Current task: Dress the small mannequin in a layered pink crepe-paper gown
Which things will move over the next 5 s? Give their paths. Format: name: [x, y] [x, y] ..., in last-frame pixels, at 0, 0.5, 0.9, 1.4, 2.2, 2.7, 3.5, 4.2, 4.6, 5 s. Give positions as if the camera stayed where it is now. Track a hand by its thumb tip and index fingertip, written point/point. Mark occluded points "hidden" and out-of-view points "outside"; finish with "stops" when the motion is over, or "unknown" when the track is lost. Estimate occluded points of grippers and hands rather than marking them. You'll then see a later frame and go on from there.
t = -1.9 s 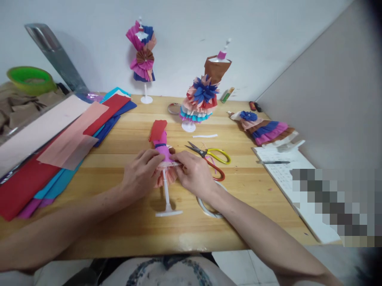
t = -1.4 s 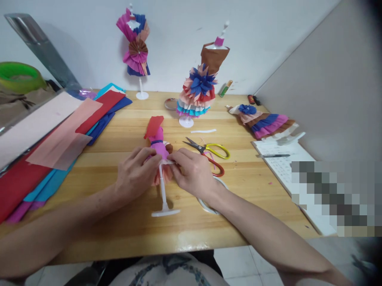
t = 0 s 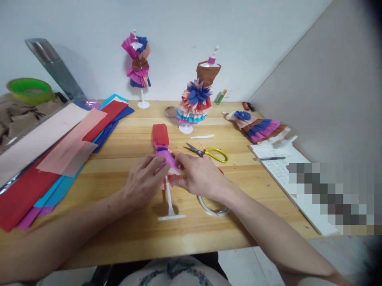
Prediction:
small mannequin in magenta paper dress: [167, 167] [166, 167] [165, 169] [165, 170] [166, 169] [161, 169] [157, 174] [168, 168] [164, 173] [154, 172]
short red crepe-paper strip: [160, 134] [160, 134] [160, 134] [160, 134] [160, 134] [160, 134] [160, 134] [160, 134] [160, 134] [139, 134]
left hand: [163, 169]/[168, 168] [161, 166]/[165, 168] [157, 169]/[165, 171] [160, 172]/[162, 175] [155, 177]/[163, 164] [155, 177]/[161, 158] [149, 184]/[160, 178] [168, 176]/[172, 182] [176, 185]/[177, 179] [148, 147]/[142, 162]
right hand: [175, 175]/[179, 168] [178, 163]/[176, 165] [181, 170]/[171, 164] [175, 177]/[167, 167] [176, 157]/[171, 154] [173, 163]/[166, 157] [175, 157]/[172, 149] [196, 144]/[194, 148] [172, 149]/[169, 148] [161, 154]/[154, 148]

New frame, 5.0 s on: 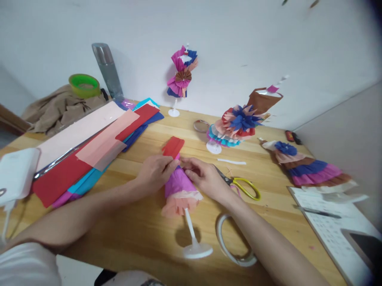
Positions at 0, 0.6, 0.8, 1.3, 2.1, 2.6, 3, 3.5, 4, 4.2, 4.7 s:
short red crepe-paper strip: [173, 148] [165, 147] stops
peach crepe-paper sheet: [106, 143] [115, 138] [117, 137] [140, 120] [197, 153] [194, 149] [190, 161] [190, 162] [190, 164] [189, 163] [184, 147]
left hand: [177, 161]/[167, 174] [111, 133]/[107, 132] [114, 131]/[111, 133] [143, 119]/[142, 119] [188, 148]/[190, 143] [188, 146]/[187, 144] [191, 153]/[196, 154] [193, 152]/[196, 157] [192, 149]/[197, 154] [198, 157]/[199, 156] [184, 140]/[184, 142]
right hand: [187, 171]/[180, 162] [195, 177]/[191, 180] [195, 177]/[191, 180] [194, 169]/[188, 159] [204, 154]/[205, 140] [207, 156]/[208, 145] [203, 168]/[193, 158] [201, 172]/[194, 163] [196, 162]/[205, 175] [195, 163]/[204, 175] [232, 174]/[231, 175]

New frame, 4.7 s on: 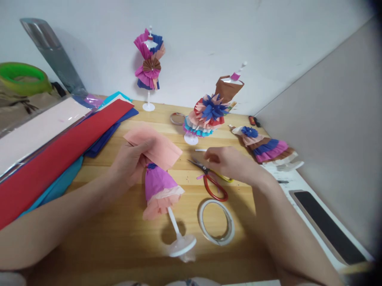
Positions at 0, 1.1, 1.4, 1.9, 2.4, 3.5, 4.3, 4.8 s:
peach crepe-paper sheet: [155, 146] [154, 148] [154, 149] [161, 155] [161, 154] [162, 155] [166, 161] [169, 167]
scissors with red and yellow handles: [211, 176] [210, 174] [208, 180] [205, 181] [203, 182] [201, 185] [202, 187] [201, 189]
right hand: [207, 164]/[207, 165] [228, 175]/[198, 178] [226, 180]/[198, 187] [220, 180]/[193, 188] [214, 178]/[192, 189] [211, 180]/[190, 193] [209, 180]/[191, 195] [206, 183]/[190, 197]

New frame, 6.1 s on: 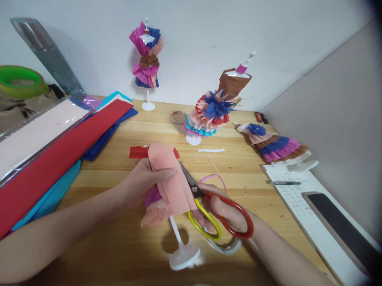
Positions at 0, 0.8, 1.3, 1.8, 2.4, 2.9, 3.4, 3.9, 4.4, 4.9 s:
peach crepe-paper sheet: [171, 175] [172, 180] [174, 180] [172, 177] [65, 89] [55, 104] [40, 127] stops
narrow peach crepe-paper strip: hidden hidden hidden hidden hidden hidden [98, 117] [148, 164] [148, 163] [150, 173]
scissors with red and yellow handles: [202, 199] [204, 198] [207, 195] [218, 190] [217, 177] [212, 179] [224, 174] stops
white tape roll: [222, 230] [222, 230] [222, 230] [222, 230] [222, 230] [222, 230] [222, 230] [216, 217] [185, 162] [167, 158]
left hand: [180, 174]/[179, 174] [184, 181]/[186, 183] [185, 183]/[187, 185] [180, 175]/[177, 176] [73, 95]/[63, 89] unknown
right hand: [213, 198]/[193, 206] [207, 196]/[193, 203] [209, 192]/[196, 202] [222, 211]/[202, 189] [219, 181]/[210, 161] [218, 184]/[208, 166] [206, 173]/[201, 172] [213, 194]/[211, 201] [193, 148]/[197, 149] [170, 144]/[172, 150]

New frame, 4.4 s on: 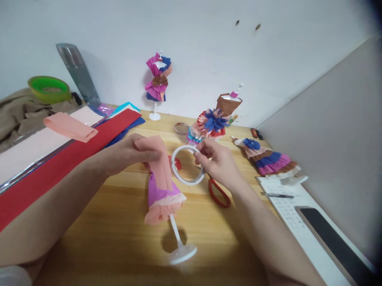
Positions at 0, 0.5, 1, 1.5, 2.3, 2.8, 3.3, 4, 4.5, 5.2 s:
narrow peach crepe-paper strip: [159, 161] [160, 169] [172, 169] [195, 157] [186, 173] [173, 162] [172, 163] [174, 168] [174, 167] [173, 161]
white tape roll: [188, 165] [173, 160] [171, 151] [169, 149] [165, 150] [171, 146] [172, 148] [170, 151] [169, 148] [159, 137]
left hand: [164, 154]/[161, 163] [163, 156]/[170, 166] [181, 167]/[177, 173] [171, 157]/[174, 158] [162, 149]/[158, 164] [160, 143]/[163, 136] [160, 150]/[161, 156] [154, 154]/[154, 158] [155, 151]/[155, 151] [159, 136]/[156, 147]
right hand: [195, 154]/[199, 155] [175, 149]/[176, 155] [171, 164]/[170, 158] [192, 144]/[196, 149] [176, 160]/[182, 161] [181, 158]/[181, 164] [178, 159]/[177, 166] [185, 164]/[184, 168] [186, 165]/[186, 168] [182, 157]/[183, 164]

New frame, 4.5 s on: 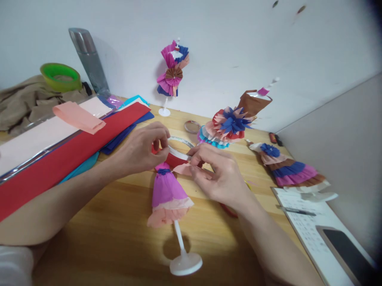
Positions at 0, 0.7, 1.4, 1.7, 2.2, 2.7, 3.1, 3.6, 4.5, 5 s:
narrow peach crepe-paper strip: [183, 169] [183, 163] [186, 172] [188, 179] [187, 179] [178, 186] [177, 190] [176, 181] [176, 184] [164, 178]
white tape roll: [180, 149] [170, 135] [180, 145] [174, 136] [183, 143] [183, 151] [182, 153] [181, 147] [184, 149] [176, 144]
left hand: [164, 150]/[163, 150] [170, 134]/[165, 145] [179, 148]/[176, 153] [181, 148]/[175, 153] [182, 164]/[190, 155] [176, 167]/[192, 166] [173, 171]/[189, 171] [174, 163]/[190, 155] [173, 164]/[178, 161] [164, 153]/[161, 151]
right hand: [197, 169]/[197, 173] [194, 159]/[195, 168] [187, 163]/[189, 168] [186, 166]/[189, 172] [198, 159]/[199, 162] [203, 165]/[197, 164] [205, 168]/[195, 166] [200, 158]/[198, 160] [206, 154]/[211, 157] [205, 154]/[209, 155]

